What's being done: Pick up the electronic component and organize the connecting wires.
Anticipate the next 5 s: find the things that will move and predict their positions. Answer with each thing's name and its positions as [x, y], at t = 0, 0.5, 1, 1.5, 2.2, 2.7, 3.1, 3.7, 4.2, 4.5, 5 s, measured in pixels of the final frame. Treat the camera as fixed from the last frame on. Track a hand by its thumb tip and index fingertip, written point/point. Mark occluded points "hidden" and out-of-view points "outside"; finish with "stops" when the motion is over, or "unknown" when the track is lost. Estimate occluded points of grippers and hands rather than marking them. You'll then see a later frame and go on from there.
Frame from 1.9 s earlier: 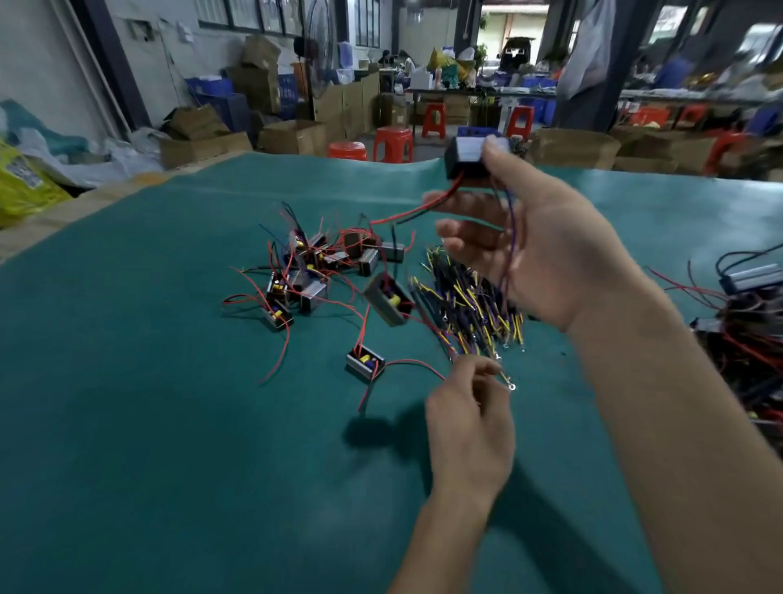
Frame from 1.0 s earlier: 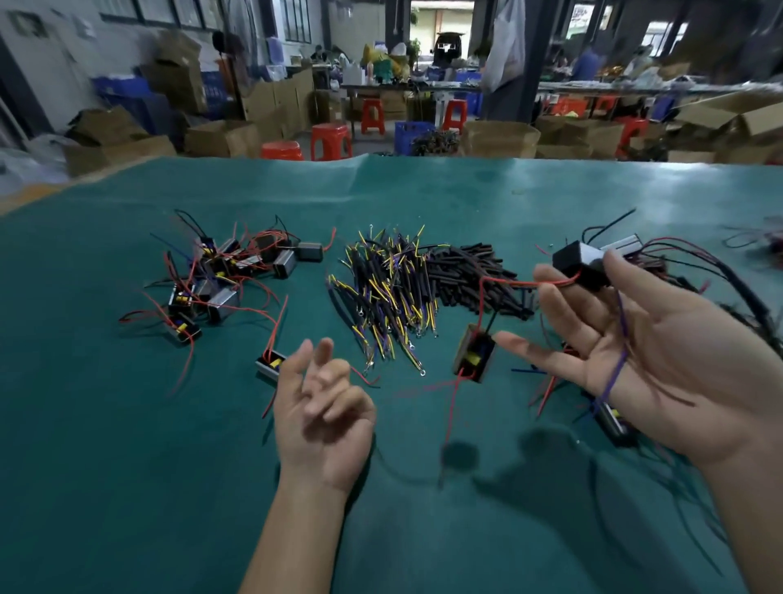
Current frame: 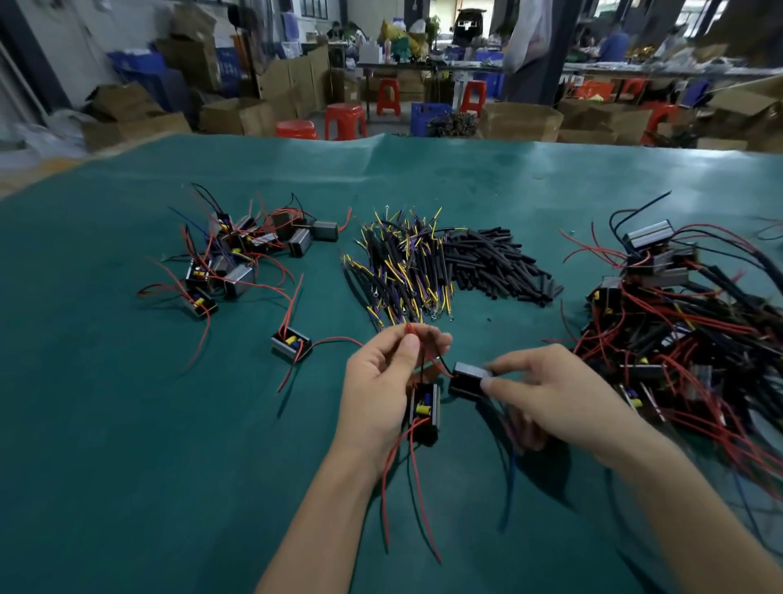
wired pair of black and silver electronic modules: [470, 382] [458, 405] [447, 418] [452, 413] [450, 414] [451, 416] [452, 419] [457, 425] stops
short black heat-shrink tube: hidden hidden hidden hidden hidden [495, 273] [482, 341] [500, 315] [517, 304] [488, 324] [460, 346]
short black heat-shrink tube: hidden hidden hidden hidden hidden hidden [504, 359] [542, 327] [562, 320] [531, 338] [510, 352]
left hand: [413, 340]/[436, 337] [429, 345]/[444, 343] [428, 336]/[448, 342] [438, 349]/[455, 352] [439, 350]/[454, 351] [441, 350]/[455, 350] [447, 354]/[464, 356] [460, 364]/[475, 371] [458, 365]/[470, 375] [460, 366]/[473, 373] [439, 378]/[468, 361]
right hand: [480, 379]/[476, 382] [453, 379]/[457, 376] [444, 378]/[449, 384] [492, 284]/[489, 279] [498, 288]/[495, 294] [500, 284]/[489, 276] [481, 349]/[475, 339] [493, 309]/[496, 312] [507, 301]/[509, 305] [484, 322]/[483, 324] [451, 356]/[451, 354]

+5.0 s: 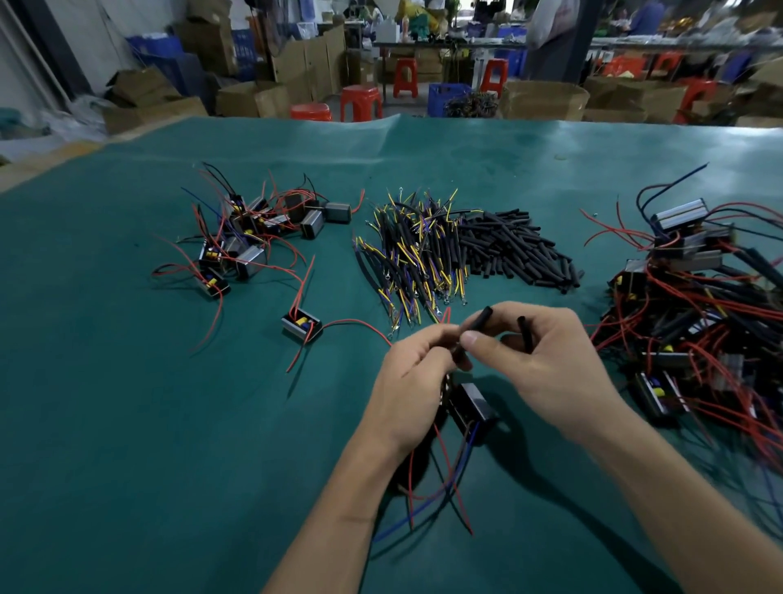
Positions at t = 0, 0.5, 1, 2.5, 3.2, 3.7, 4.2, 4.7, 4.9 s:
short black heat-shrink tube: [473, 328] [453, 349] [464, 352] [454, 332] [458, 335] [456, 335] [460, 335] [453, 347] [452, 344]
short black heat-shrink tube: [526, 336] [507, 355] [535, 336] [544, 296] [536, 293] [520, 307] [505, 316] [486, 345] [474, 344]
left hand: [452, 360]/[482, 345] [470, 353]/[496, 342] [463, 361]/[483, 364] [461, 343]/[466, 355] [464, 346]/[466, 361] [462, 346]/[464, 360] [467, 346]/[468, 358] [458, 367]/[470, 335] [455, 371]/[470, 337]
right hand: [464, 338]/[464, 336] [460, 376]/[455, 378] [469, 334]/[472, 342] [525, 306]/[524, 295] [509, 302]/[514, 298] [501, 312]/[501, 310] [483, 327]/[487, 323] [455, 364]/[468, 350] [476, 338]/[482, 331]

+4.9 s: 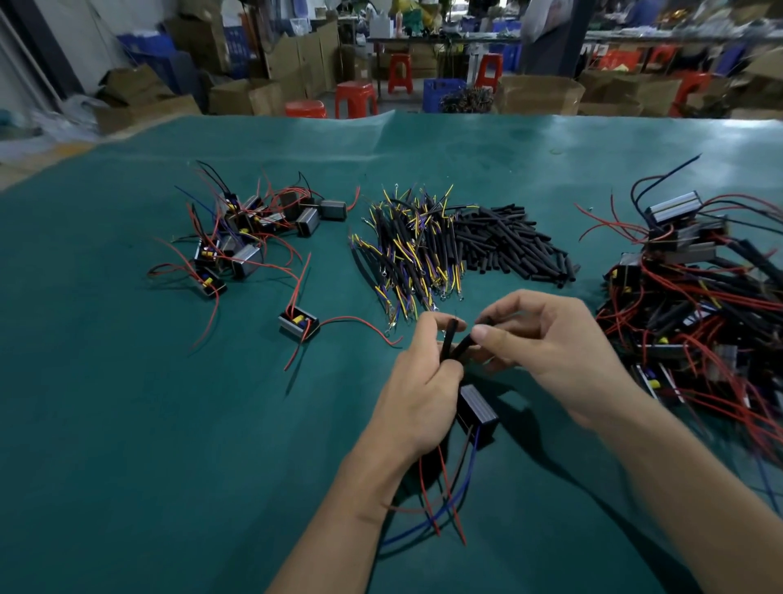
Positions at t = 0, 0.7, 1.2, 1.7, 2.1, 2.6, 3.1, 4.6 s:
short black heat-shrink tube: [448, 339] [454, 340] [459, 344] [466, 345] [462, 338] [452, 338] [437, 349] [452, 337]
left hand: [451, 366]/[466, 332] [466, 341]/[482, 333] [470, 341]/[481, 369] [476, 342]/[480, 364] [480, 339]/[486, 318] [469, 356]/[456, 339] [462, 341]/[459, 356] [453, 342]/[454, 359]
right hand: [472, 333]/[478, 327] [476, 322]/[474, 321] [484, 318]/[485, 318] [473, 325]/[477, 329] [483, 309]/[487, 319] [471, 318]/[476, 322] [477, 312]/[487, 327] [552, 358]/[509, 299]

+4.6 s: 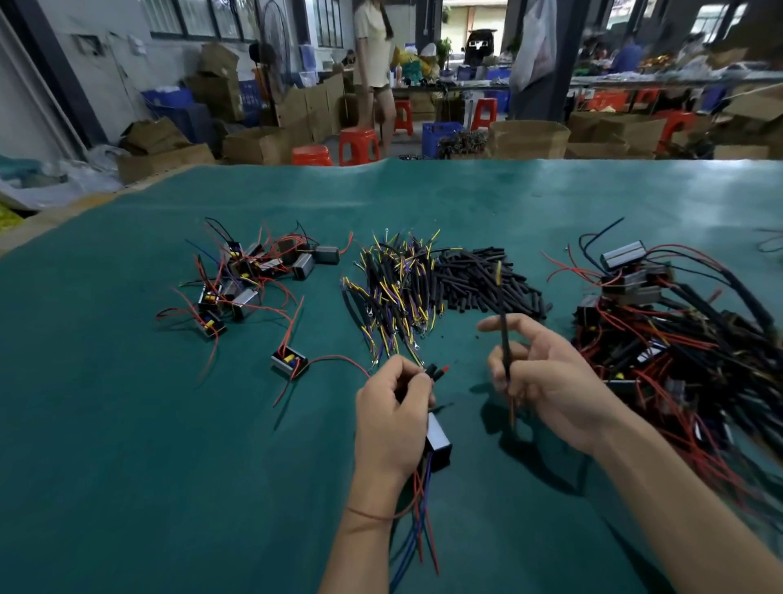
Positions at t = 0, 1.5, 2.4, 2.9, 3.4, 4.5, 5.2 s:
short black heat-shrink tube: [425, 375] [418, 365] [425, 371] [427, 374] [428, 377] [426, 383] [418, 390]
black sleeved cable with yellow and purple wires: [505, 347] [465, 439] [458, 444] [457, 437] [452, 455] [455, 460] [451, 455]
left hand: [425, 379]/[426, 395] [416, 371]/[424, 357] [425, 381]/[445, 357] [426, 382]/[449, 359] [442, 375]/[449, 364] stops
right hand: [514, 394]/[477, 339] [456, 366]/[468, 347] [456, 375]/[465, 365] [461, 364]/[463, 361] [452, 370]/[459, 360] [458, 375]/[450, 370] [457, 362]/[456, 368]

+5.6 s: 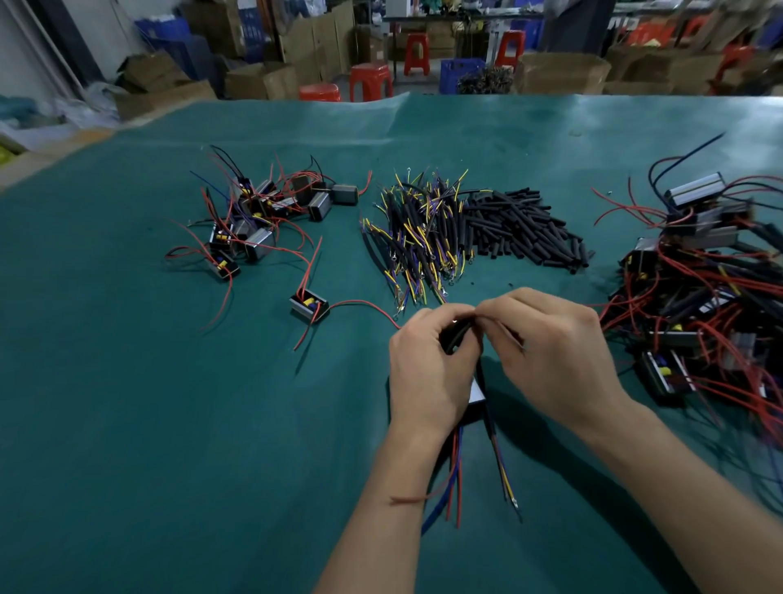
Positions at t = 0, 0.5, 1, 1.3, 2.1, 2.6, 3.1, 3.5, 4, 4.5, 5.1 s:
short black heat-shrink tube: [450, 334] [466, 337] [456, 334] [454, 335] [460, 338] [464, 343] [469, 342] [466, 339] [468, 337] [461, 335] [461, 335]
black sleeved cable with yellow and purple wires: [486, 404] [490, 410] [486, 408] [486, 409] [486, 410] [488, 418] [493, 421] [494, 418] stops
left hand: [474, 329]/[483, 315] [488, 331]/[491, 320] [479, 327]/[486, 316] [479, 327]/[486, 317] [479, 328]/[485, 320] [488, 336]/[493, 326] [490, 337]/[497, 326] [488, 335]/[493, 332] [496, 333]/[476, 330] [481, 324]/[484, 310] [482, 322]/[489, 316]
right hand: [492, 316]/[484, 315] [491, 322]/[511, 309] [494, 315]/[496, 309] [495, 312]/[495, 315] [503, 329]/[497, 329] [496, 341]/[498, 330] [496, 333]/[507, 339] [498, 331]/[500, 309] [496, 324]/[496, 299] [501, 319]/[496, 291] [500, 314]/[490, 307]

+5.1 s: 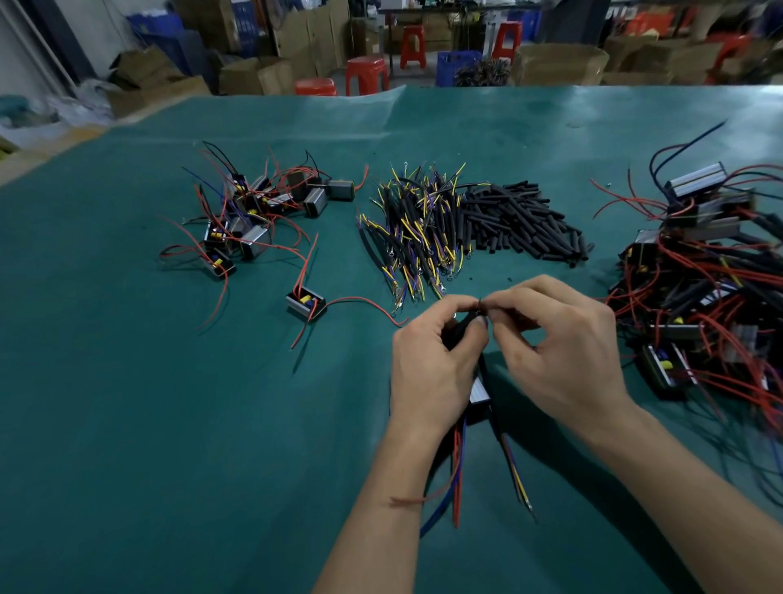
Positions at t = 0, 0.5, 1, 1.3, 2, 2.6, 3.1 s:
black sleeved cable with yellow and purple wires: [493, 410] [491, 409] [506, 408] [506, 400] [508, 402] [506, 407] [506, 397]
left hand: [481, 318]/[488, 312] [483, 324]/[486, 317] [485, 322]/[488, 321] [481, 315]/[483, 317] [483, 321]/[490, 316] [486, 325]/[493, 322] [472, 325]/[472, 311]
right hand: [500, 309]/[489, 302] [497, 314]/[499, 317] [497, 316]/[497, 307] [492, 310]/[494, 307] [498, 322]/[495, 323] [493, 321]/[496, 316] [485, 325]/[483, 311]

